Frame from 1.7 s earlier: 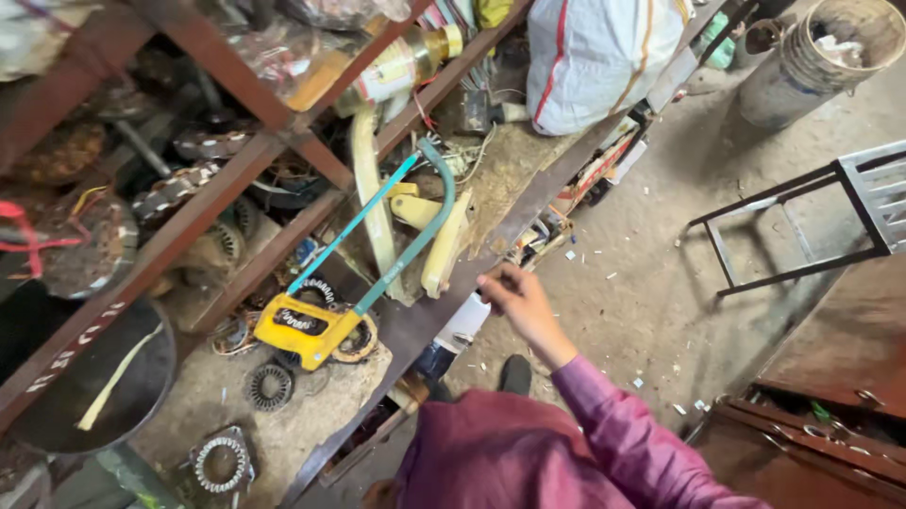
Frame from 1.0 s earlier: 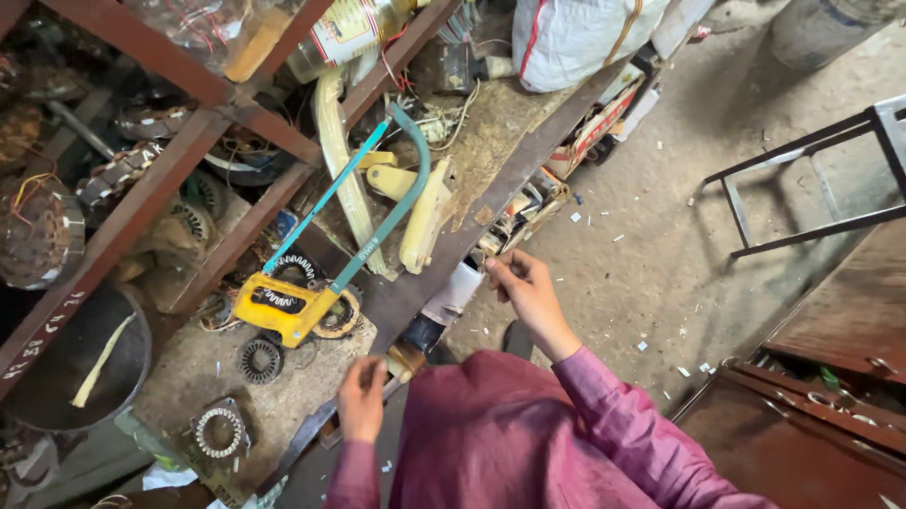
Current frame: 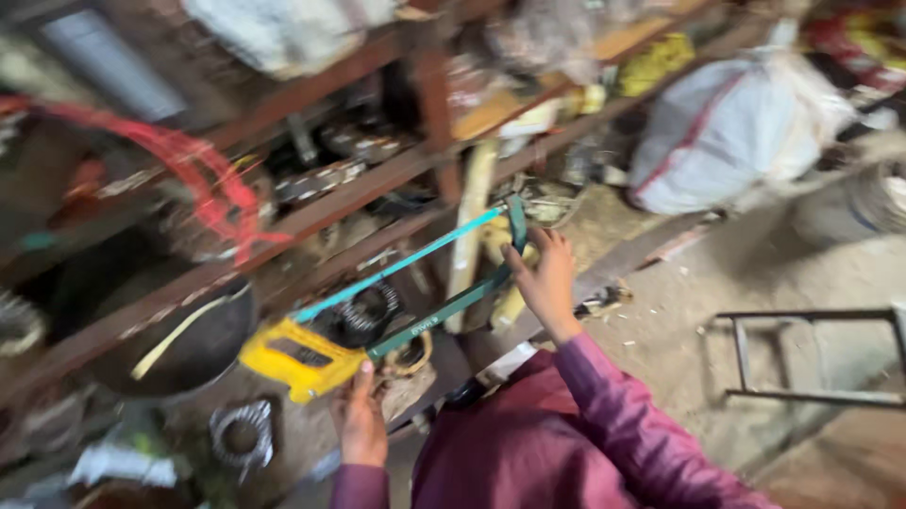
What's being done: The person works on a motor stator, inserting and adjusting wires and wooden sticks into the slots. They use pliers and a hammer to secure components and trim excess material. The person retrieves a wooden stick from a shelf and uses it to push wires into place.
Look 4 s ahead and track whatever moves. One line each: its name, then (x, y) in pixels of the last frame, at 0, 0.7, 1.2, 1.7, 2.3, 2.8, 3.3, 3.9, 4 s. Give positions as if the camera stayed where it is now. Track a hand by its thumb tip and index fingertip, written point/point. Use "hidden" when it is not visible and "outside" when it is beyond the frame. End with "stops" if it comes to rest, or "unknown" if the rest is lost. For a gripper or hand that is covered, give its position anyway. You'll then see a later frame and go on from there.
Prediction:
teal hacksaw with yellow handle: (396, 297) (396, 355) (372, 311) (372, 311) (372, 311) (372, 311) hidden hidden hidden
long cream sleeving tube: hidden hidden hidden hidden (500, 200) (548, 279) (598, 472) outside outside
left hand: (366, 368)/(361, 358) (328, 370)/(335, 371) (280, 409)/(283, 401) (330, 416)/(341, 406) (355, 404)/(364, 401) (516, 411)/(512, 405) outside outside outside
right hand: (504, 256)/(521, 243) (518, 311)/(521, 302) (447, 225)/(441, 216) (470, 201)/(468, 198) (486, 222)/(486, 226) (579, 365)/(581, 367) outside outside outside

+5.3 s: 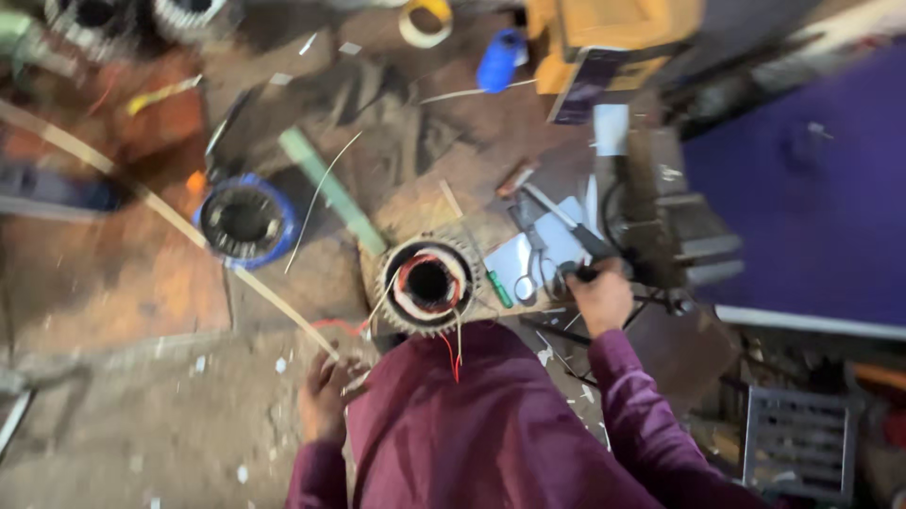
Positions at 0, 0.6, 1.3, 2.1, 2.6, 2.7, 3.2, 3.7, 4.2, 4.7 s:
long cream sleeving tube: (167, 212) (164, 211) (161, 264) (127, 360) (109, 353) (113, 347) (97, 335) (116, 358) (123, 372) (112, 385)
large black-handled scissors: (592, 240) (578, 260) (519, 361) outside outside outside outside outside outside outside
bunch of short cream sleeve pieces: hidden hidden hidden hidden hidden (216, 496) (225, 422) (251, 433) (267, 441) (257, 454)
left hand: (343, 364)/(335, 343) (340, 375)/(324, 345) (292, 402)/(268, 367) (231, 489)/(207, 463) outside/(211, 490) (227, 508)/(213, 490) (232, 432)/(232, 419) (250, 440)/(255, 427) (272, 460)/(270, 436) (269, 476)/(253, 442)
right hand: (570, 277)/(601, 268) (561, 285)/(594, 274) (581, 318)/(554, 315) (276, 493)/(305, 465) (291, 476)/(309, 446) (307, 470)/(319, 437) (326, 479)/(338, 458) (320, 483)/(336, 465) (319, 480)/(334, 461) (301, 478)/(334, 459)

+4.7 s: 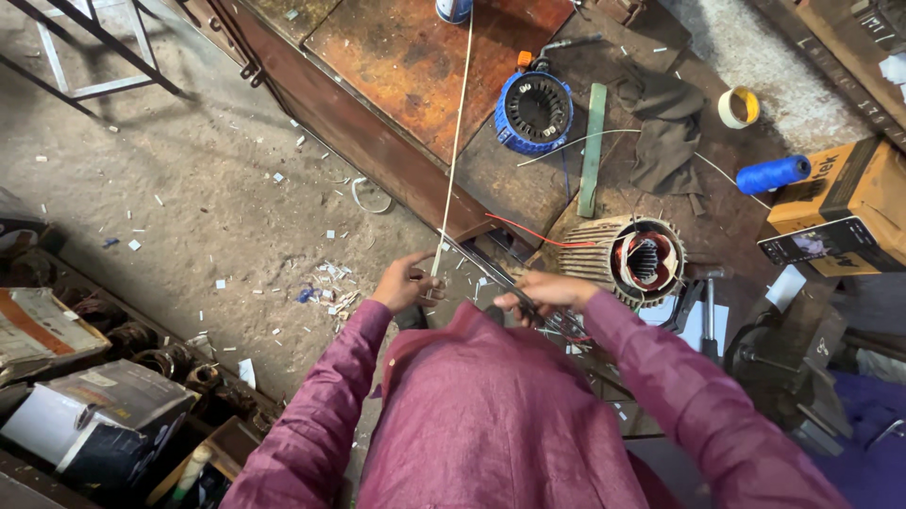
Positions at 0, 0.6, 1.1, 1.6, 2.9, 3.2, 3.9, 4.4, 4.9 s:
long cream sleeving tube: (457, 127) (461, 129) (455, 120) (463, 123) (467, 133) (458, 136) (460, 139) (464, 142) (466, 146)
large black-handled scissors: (498, 280) (472, 271) (472, 270) (514, 261) (507, 279) (492, 274) (480, 272) stops
bunch of short cream sleeve pieces: (436, 260) (426, 269) (425, 267) (426, 240) (445, 254) (436, 262) stops
left hand: (433, 282)/(437, 251) (422, 289)/(429, 257) (422, 289)/(426, 260) (428, 255)/(432, 246) (444, 268)/(450, 258) (433, 281)/(437, 267) stops
right hand: (499, 301)/(512, 313) (476, 296)/(503, 292) (477, 294)/(496, 297) (513, 297)/(507, 299) (506, 309)/(516, 320) (492, 300)/(514, 305) (483, 299)/(509, 302) stops

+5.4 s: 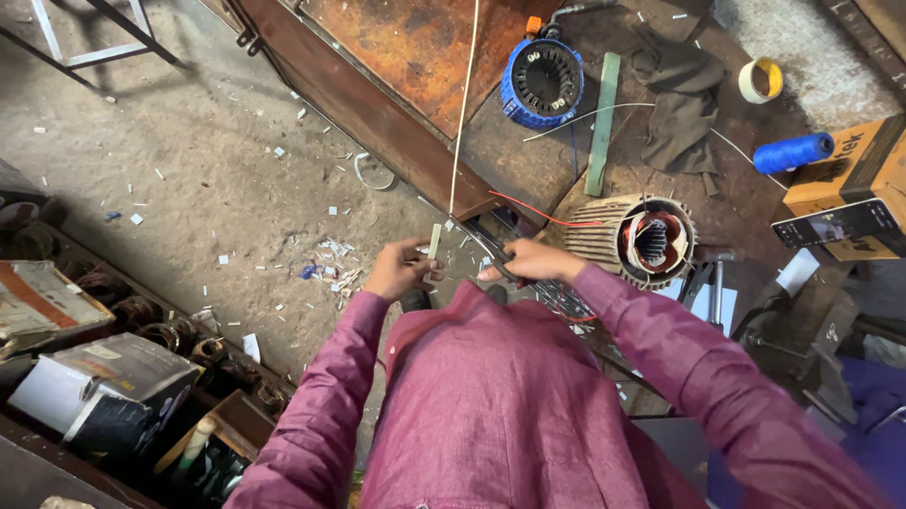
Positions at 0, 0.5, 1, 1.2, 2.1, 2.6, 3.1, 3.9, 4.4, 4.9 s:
large black-handled scissors: (490, 250) (509, 276) (520, 283) (521, 282) (522, 286) (528, 286) (534, 263) (543, 273) stops
bunch of short cream sleeve pieces: (433, 245) (434, 249) (465, 283) (467, 284) (460, 287) (456, 277) (446, 245) (443, 197) (459, 198) (463, 193)
left hand: (432, 263)/(437, 239) (434, 264)/(441, 247) (457, 293)/(481, 257) (460, 297)/(485, 260) (455, 298)/(478, 261) (448, 288)/(467, 262) (444, 257)/(451, 243) (446, 211)/(450, 203) (462, 211)/(465, 202) (464, 205)/(469, 197)
right hand: (484, 279)/(499, 280) (501, 306)/(504, 297) (538, 326)/(524, 318) (541, 330)/(526, 320) (538, 337)/(532, 318) (532, 324)/(527, 311) (526, 307)/(525, 294) (528, 315)/(528, 308) stops

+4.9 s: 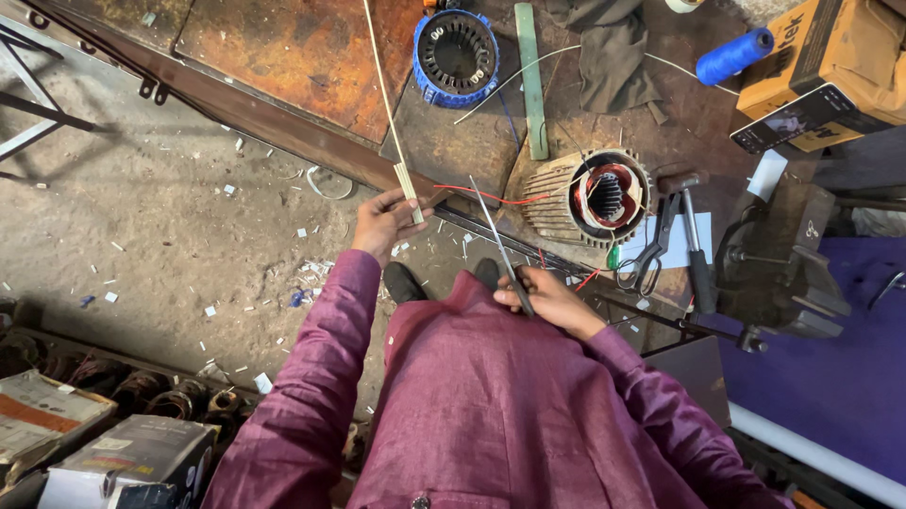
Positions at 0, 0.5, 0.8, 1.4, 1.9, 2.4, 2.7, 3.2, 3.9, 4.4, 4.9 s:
long cream sleeving tube: (386, 102) (383, 106) (383, 118) (389, 130) (400, 132) (399, 73) stops
large black-handled scissors: (503, 254) (500, 252) (491, 254) (474, 261) (441, 255) (455, 233) (674, 219) (692, 236) (678, 232) stops
bunch of short cream sleeve pieces: (408, 192) (403, 198) (405, 218) (400, 255) (395, 265) (394, 256) (416, 246) (491, 226) (618, 192) (631, 177) (629, 176)
red lead wire: (586, 280) (586, 280) (586, 280) (586, 280) (586, 280) (586, 280) (586, 280) (586, 280) (591, 271) (594, 264) (777, 248)
left hand: (412, 204)/(415, 193) (410, 208)/(412, 198) (408, 227)/(410, 216) (397, 274)/(395, 248) (389, 288)/(385, 254) (390, 278)/(386, 246) (423, 257)/(423, 236) (527, 234)/(525, 213) (634, 232)/(621, 201) (598, 299)/(577, 276) (799, 279)/(820, 260)
right hand: (498, 297)/(499, 288) (496, 295)/(497, 286) (493, 295)/(495, 291) (466, 288)/(488, 289) (446, 287)/(473, 277) (457, 282)/(453, 256) (639, 246)/(644, 202) (685, 263)/(698, 270) (686, 185)/(679, 186) (680, 169)/(674, 181) (706, 183)/(694, 182)

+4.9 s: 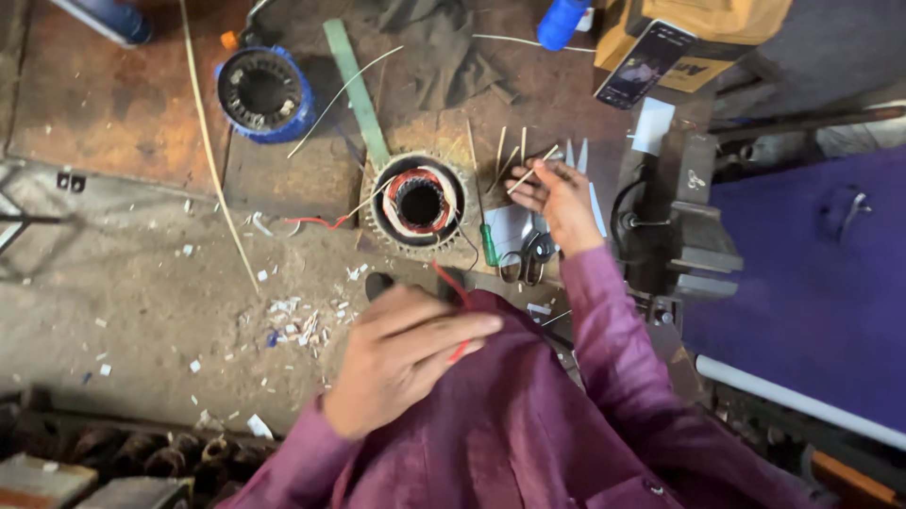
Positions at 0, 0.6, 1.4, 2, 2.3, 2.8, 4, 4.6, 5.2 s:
short cream sleeve piece: (532, 170) (517, 249) (469, 320) (540, 292) (518, 281) (491, 309) (472, 281) stops
red lead wire: (460, 304) (470, 279) (443, 318) (590, 262) (562, 236) (533, 389) (490, 285) stops
left hand: (473, 347)/(491, 316) (423, 298)/(440, 296) (388, 348)/(392, 324) (485, 315)/(484, 291) (493, 312)/(493, 271) (544, 435)/(560, 424) (459, 280)/(463, 273) stops
right hand: (537, 165)/(527, 165) (527, 244)/(522, 237) (451, 320)/(449, 312) (521, 298)/(514, 298) (500, 290)/(505, 286) (500, 292)/(482, 286) (478, 292)/(482, 283) (482, 291)/(487, 284) (477, 284)/(480, 287)

